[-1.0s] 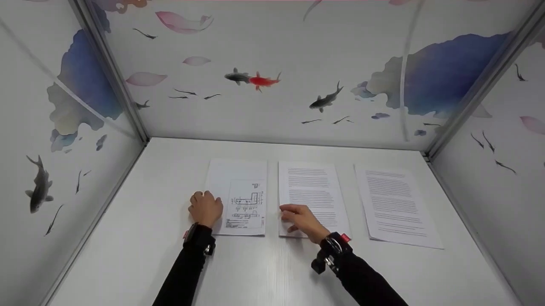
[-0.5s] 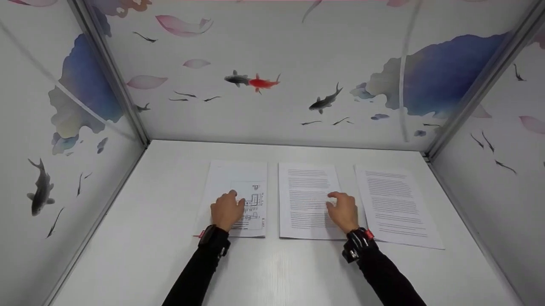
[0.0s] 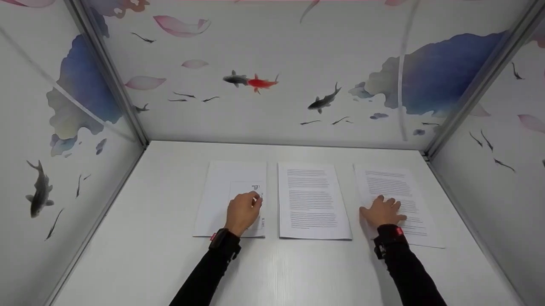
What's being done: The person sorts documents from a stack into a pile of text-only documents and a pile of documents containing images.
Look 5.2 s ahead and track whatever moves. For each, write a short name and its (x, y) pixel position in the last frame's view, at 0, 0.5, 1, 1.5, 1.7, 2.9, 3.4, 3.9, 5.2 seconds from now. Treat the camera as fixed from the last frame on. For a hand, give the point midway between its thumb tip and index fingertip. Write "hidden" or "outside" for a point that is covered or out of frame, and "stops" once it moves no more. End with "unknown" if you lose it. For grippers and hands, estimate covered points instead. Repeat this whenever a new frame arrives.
stack of printed text pages: (395, 203) (395, 203) (398, 203) (403, 203) (401, 203) (304, 173) (286, 182) (279, 182) (297, 197)
left hand: (266, 200) (273, 201) (278, 201) (282, 202) (283, 204) (296, 185) (293, 182) (283, 179) (284, 185)
right hand: (372, 206) (377, 207) (384, 202) (378, 208) (379, 211) (311, 193) (292, 205) (304, 197) (325, 185)

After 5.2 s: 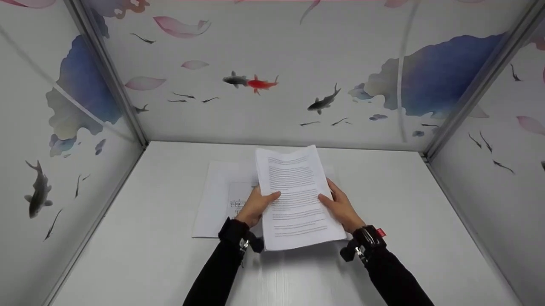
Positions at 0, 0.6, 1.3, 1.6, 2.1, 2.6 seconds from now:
stack of printed text pages: (296, 198) (306, 187) (314, 199) stops
left hand: (284, 186) (281, 191) (287, 200) (286, 206) (288, 216) (289, 219)
right hand: (325, 186) (336, 183) (341, 193) (344, 195) (341, 206) (338, 216)

